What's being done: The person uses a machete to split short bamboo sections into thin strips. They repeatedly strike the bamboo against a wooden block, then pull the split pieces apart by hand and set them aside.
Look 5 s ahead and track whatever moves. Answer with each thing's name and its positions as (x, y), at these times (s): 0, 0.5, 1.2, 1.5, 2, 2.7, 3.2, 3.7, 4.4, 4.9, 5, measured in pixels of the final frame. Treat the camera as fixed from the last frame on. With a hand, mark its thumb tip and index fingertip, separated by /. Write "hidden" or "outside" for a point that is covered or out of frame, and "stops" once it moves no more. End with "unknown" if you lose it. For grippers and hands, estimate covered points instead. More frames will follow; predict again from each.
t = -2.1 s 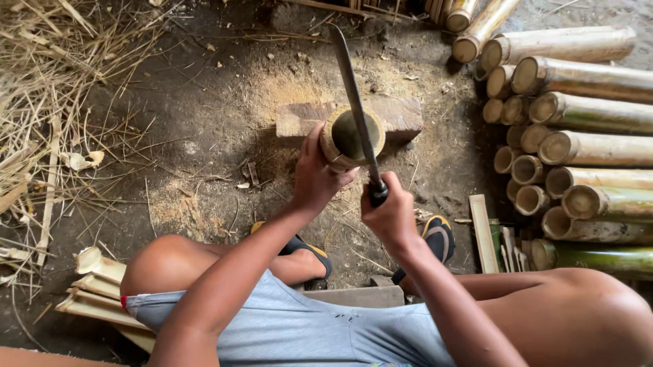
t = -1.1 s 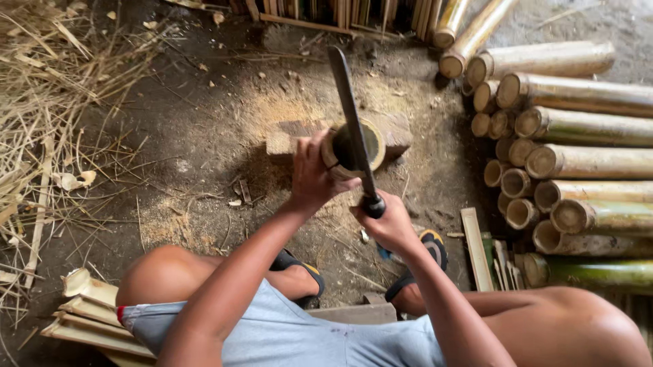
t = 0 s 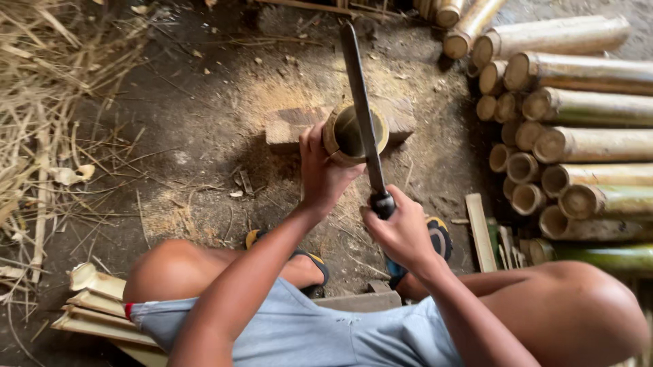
machete with black handle: (365, 120) (316, 135) (337, 134) (319, 138) (330, 148) (344, 118) (379, 158) (345, 156) stops
short bamboo section: (353, 137) (323, 164) (328, 158) (326, 158) (356, 153) (331, 134) (316, 124) (316, 136) (308, 162) (301, 160) (302, 164)
left hand: (369, 162)/(336, 124) (298, 138)/(322, 143) (334, 192)/(310, 127) (340, 191)/(320, 127) (360, 192)/(330, 134) (350, 168)/(317, 119) (344, 151)/(299, 118) (300, 168)/(305, 107) (323, 137)/(319, 122) (246, 92)/(244, 94) (266, 97)/(264, 98)
right hand: (367, 210)/(374, 207) (353, 216)/(362, 208) (359, 223)/(373, 221) (355, 208)/(365, 206) (381, 203)/(389, 196) (349, 187)/(356, 185) (376, 184)/(395, 178) (321, 147)/(325, 131) (345, 171)/(325, 139) (403, 169)/(397, 160) (399, 169)/(390, 170)

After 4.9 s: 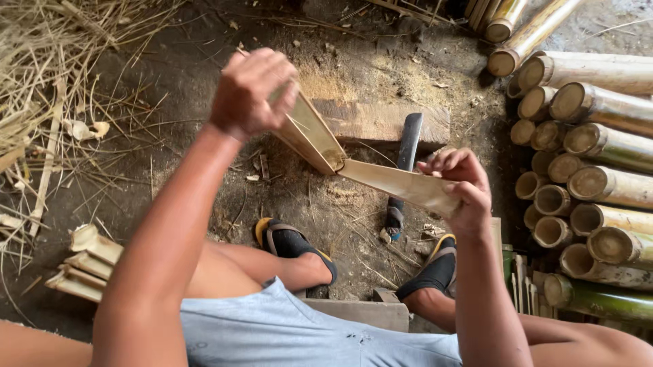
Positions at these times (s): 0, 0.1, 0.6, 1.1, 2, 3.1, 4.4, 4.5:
short bamboo section: (342, 158) (341, 162) (360, 159) (382, 127) (374, 157) (364, 150) (347, 165) (347, 166)
left hand: (298, 76)/(294, 78) (319, 85)/(315, 86) (358, 125)/(354, 106) (388, 140)/(371, 152) (391, 119)/(398, 128) (396, 109)/(386, 126) (330, 90)/(331, 122) (325, 91)/(325, 123)
right hand: (449, 186)/(444, 175) (442, 185)/(432, 184) (487, 146)/(475, 152) (407, 148)/(385, 156) (384, 160)/(379, 158) (391, 154)/(390, 132) (392, 175)/(384, 176) (396, 169)/(387, 173)

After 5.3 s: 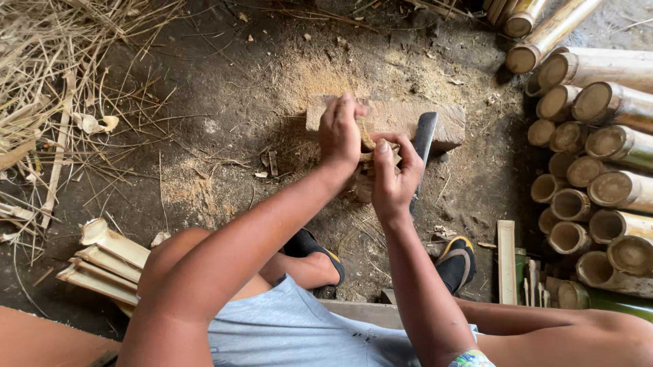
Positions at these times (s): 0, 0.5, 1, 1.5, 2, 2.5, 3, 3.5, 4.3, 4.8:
machete with black handle: (421, 148) (421, 148) (421, 148) (421, 148) (421, 148) (421, 148) (421, 148) (421, 148) (406, 170) (415, 117)
short bamboo section: (366, 151) (222, 171) (80, 213) (146, 261) (92, 253) stops
short pale bamboo section: (624, 192) (624, 192) (624, 192) (624, 192) (624, 192) (624, 192) outside outside (535, 127) (405, 145)
left hand: (348, 97)/(360, 113) (239, 124)/(282, 140) (188, 218)/(189, 212) (209, 277)/(176, 298) (224, 207)/(194, 196) (336, 201)/(330, 179) (612, 209)/(615, 180) (522, 180)/(504, 166) (394, 145)/(375, 87) (372, 148)/(340, 103)
right hand: (382, 144)/(376, 138) (285, 153)/(279, 150) (192, 239)/(182, 194) (247, 287)/(223, 260) (236, 218)/(234, 195) (408, 328)/(395, 327) outside (575, 192)/(553, 184) (388, 207)/(410, 194) (399, 171)/(413, 154)

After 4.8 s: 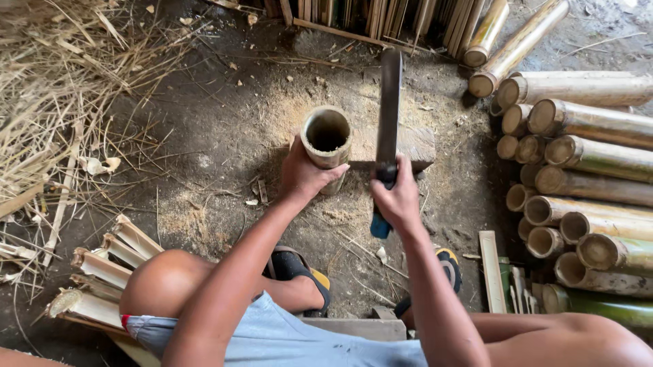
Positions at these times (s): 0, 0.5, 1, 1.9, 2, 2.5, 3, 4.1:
machete with black handle: (387, 138) (325, 127) (325, 130) (329, 134) (336, 130) (370, 134) (363, 128) (331, 145)
short pale bamboo section: (326, 141) (316, 172) (314, 160) (321, 162) (327, 159) (364, 180) (320, 165) (320, 184)
left hand: (348, 165)/(318, 129) (351, 180)/(322, 143) (353, 180)/(321, 138) (354, 185)/(324, 143) (358, 186)/(329, 144) (375, 191)/(340, 147) (349, 183)/(329, 140) (357, 199)/(341, 154)
right hand: (375, 184)/(386, 169) (350, 205)/(361, 181) (351, 206)/(363, 180) (352, 213)/(365, 192) (355, 214)/(366, 194) (363, 212)/(378, 199) (365, 225)/(374, 209) (363, 215)/(380, 206)

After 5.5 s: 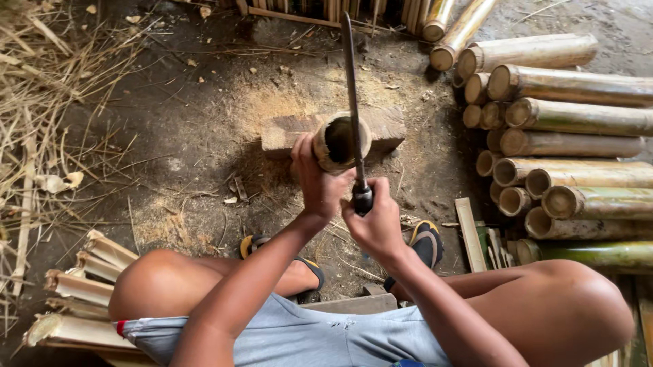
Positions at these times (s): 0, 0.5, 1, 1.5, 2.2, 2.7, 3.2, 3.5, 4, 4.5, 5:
machete with black handle: (355, 117) (310, 124) (338, 120) (312, 129) (352, 120) (312, 136) (326, 119) (310, 139) (326, 128) (335, 125) (342, 141)
short pale bamboo section: (341, 145) (304, 163) (312, 158) (321, 161) (338, 154) (303, 159) (313, 162) (319, 160) (326, 154) (331, 152) (351, 153)
left hand: (358, 167)/(311, 133) (309, 191)/(299, 131) (313, 186)/(309, 134) (319, 189)/(317, 131) (353, 173)/(308, 140) (313, 190)/(309, 137) (303, 155)/(319, 144) (310, 167)/(318, 140) (342, 178)/(308, 126) (339, 181)/(311, 130) (350, 180)/(323, 133)
right hand: (348, 201)/(364, 188) (340, 209)/(354, 197) (349, 217)/(364, 205) (340, 210)/(356, 199) (354, 195)/(363, 189) (339, 214)/(352, 210) (347, 224)/(356, 219) (344, 206)/(352, 203) (343, 202)/(353, 200) (344, 204)/(357, 202) (366, 179)/(373, 173)

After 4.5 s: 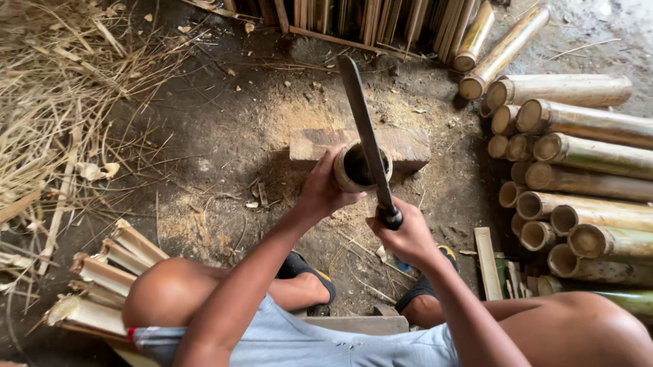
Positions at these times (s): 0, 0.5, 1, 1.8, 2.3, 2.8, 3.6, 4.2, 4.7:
machete with black handle: (369, 143) (372, 159) (341, 139) (335, 141) (331, 139) (341, 150) (362, 128) (455, 190) (372, 191)
short pale bamboo section: (361, 168) (381, 171) (331, 150) (327, 162) (330, 154) (346, 161) (355, 149) (373, 157) (342, 156)
left hand: (366, 197)/(345, 146) (377, 197)/(356, 150) (353, 172)/(321, 142) (337, 194)/(330, 137) (340, 187)/(332, 140) (358, 191)/(342, 138) (360, 182)/(353, 140) (371, 187)/(365, 138) (362, 177)/(331, 144)
right hand: (369, 220)/(382, 219) (392, 199)/(400, 193) (350, 222)/(359, 215) (356, 218)/(370, 213) (346, 211)/(359, 205) (359, 212)/(368, 209) (363, 190)/(367, 186) (380, 205)/(388, 209) (371, 206)/(388, 204)

